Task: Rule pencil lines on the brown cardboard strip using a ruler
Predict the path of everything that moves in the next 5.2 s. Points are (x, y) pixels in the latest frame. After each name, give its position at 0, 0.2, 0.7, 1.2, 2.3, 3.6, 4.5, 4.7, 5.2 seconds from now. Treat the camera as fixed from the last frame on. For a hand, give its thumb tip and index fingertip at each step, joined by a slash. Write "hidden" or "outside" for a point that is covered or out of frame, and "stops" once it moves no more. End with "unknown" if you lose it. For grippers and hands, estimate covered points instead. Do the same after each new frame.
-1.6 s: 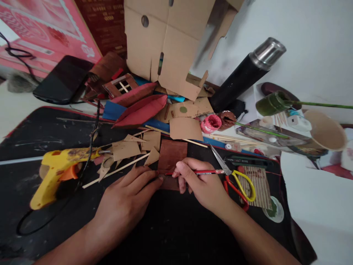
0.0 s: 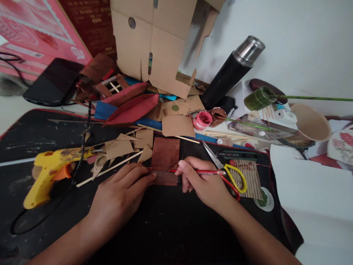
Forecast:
red pencil: (197, 172) (199, 172) (200, 171) (201, 172) (215, 158) (234, 167) (232, 162) (241, 161) (233, 160)
metal ruler: (170, 179) (170, 179) (170, 178) (170, 178) (176, 188) stops
reddish-brown cardboard strip: (165, 156) (165, 156) (165, 156) (165, 156) (165, 156) (162, 166) (167, 165) (183, 169) (174, 156)
left hand: (146, 179)/(154, 176) (147, 178)/(155, 177) (146, 178)/(155, 176) (146, 178)/(155, 176) (159, 202)/(165, 198) (160, 166)/(188, 165) (167, 166)/(187, 167) (177, 191)/(201, 165) (185, 174)/(185, 140)
right hand: (179, 161)/(177, 177) (180, 160)/(178, 176) (183, 159)/(180, 176) (185, 159)/(182, 175) (203, 140)/(192, 152) (229, 153)/(209, 158) (222, 148)/(210, 157) (233, 146)/(219, 158) (225, 146)/(212, 155)

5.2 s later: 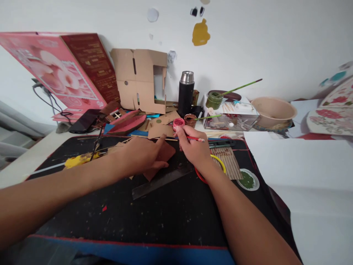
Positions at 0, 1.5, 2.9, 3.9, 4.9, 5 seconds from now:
red pencil: (190, 138) (181, 143) (179, 146) (178, 147) (176, 149) (176, 150)
metal ruler: (162, 181) (169, 207) (165, 180) hidden (144, 213) (144, 213)
reddish-brown cardboard strip: (162, 157) (158, 163) stops
left hand: (166, 164)/(163, 138) (135, 205)/(139, 210) (143, 178)/(150, 174) unknown
right hand: (176, 126)/(176, 138) (168, 136)/(175, 147) (164, 139)/(167, 149) (164, 139)/(168, 151) (162, 143)/(166, 152) (162, 143)/(166, 152)

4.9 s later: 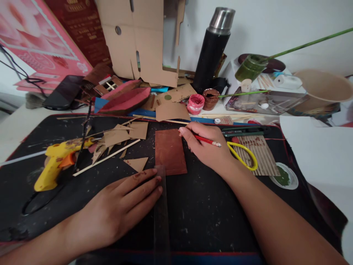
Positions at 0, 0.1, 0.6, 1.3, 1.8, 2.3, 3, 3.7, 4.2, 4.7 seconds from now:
red pencil: (200, 138) (200, 139) (199, 140) (199, 142) (197, 142) (196, 142) (194, 142) (193, 144) (192, 143) (195, 143)
metal ruler: (161, 213) (161, 213) (161, 214) (162, 214) (163, 215) (163, 215) (161, 214) (162, 214) (161, 215) (191, 185)
left hand: (138, 204)/(162, 192) (138, 204)/(161, 192) (138, 203)/(161, 193) (140, 204)/(162, 192) (140, 207)/(162, 193) (140, 206)/(162, 193) (139, 201)/(162, 192) (139, 201)/(162, 191) (138, 205)/(161, 192) (141, 192)/(161, 180)
right hand: (180, 129)/(184, 140) (180, 129)/(184, 140) (179, 130)/(183, 140) (179, 131)/(183, 140) (177, 131)/(182, 141) stops

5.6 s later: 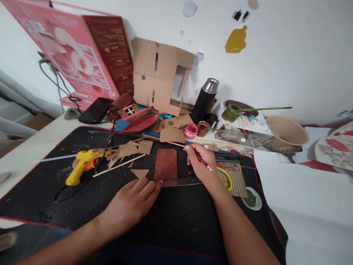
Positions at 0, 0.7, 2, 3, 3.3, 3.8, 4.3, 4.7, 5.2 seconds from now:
red pencil: (199, 158) (197, 162) (201, 168) (197, 169) (199, 168) (201, 167) (200, 167) (200, 168) (191, 173)
left hand: (147, 191)/(161, 183) (150, 191)/(162, 184) (151, 190)/(163, 183) (151, 189)/(163, 183) (151, 189)/(163, 183) (151, 188)/(162, 183) (152, 187)/(163, 182) (155, 183)/(164, 180) (154, 188)/(164, 184)
right hand: (186, 146)/(184, 153) (182, 151)/(181, 159) (186, 156)/(183, 165) (182, 159)/(180, 167) (184, 157)/(181, 164) (186, 155)/(183, 162) (186, 156)/(182, 163) (186, 156)/(182, 164) (176, 167)/(172, 169)

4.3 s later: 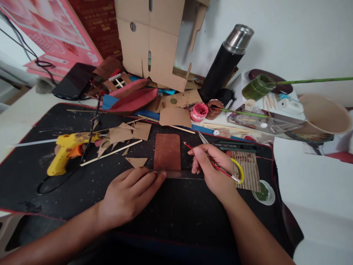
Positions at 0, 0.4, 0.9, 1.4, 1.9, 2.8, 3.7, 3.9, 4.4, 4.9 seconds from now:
red pencil: (212, 163) (211, 163) (199, 169) (197, 169) (201, 169) (208, 167) (205, 167) (206, 167) (209, 160) (199, 167)
right hand: (193, 147)/(188, 155) (193, 147)/(187, 156) (180, 161)/(175, 163) (179, 162)/(174, 162) (182, 160)/(176, 161) (189, 157)/(184, 156) (187, 157)/(182, 158) (188, 156)/(183, 157) (193, 150)/(184, 158) (183, 155)/(176, 170)

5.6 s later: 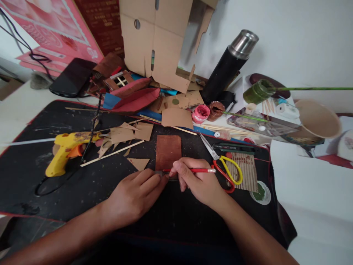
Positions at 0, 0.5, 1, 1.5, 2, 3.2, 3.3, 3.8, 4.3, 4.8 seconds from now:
red pencil: (188, 170) (187, 170) (192, 169) (202, 168) (199, 167) (187, 169) (188, 169) (189, 170) (199, 169) (210, 167)
right hand: (174, 160)/(172, 180) (173, 160)/(171, 178) (177, 158)/(177, 178) (187, 157)/(185, 176) (183, 156)/(182, 176) (173, 157)/(172, 177) (172, 157)/(172, 177) (173, 159)/(175, 179) (183, 158)/(184, 178) (194, 154)/(189, 171)

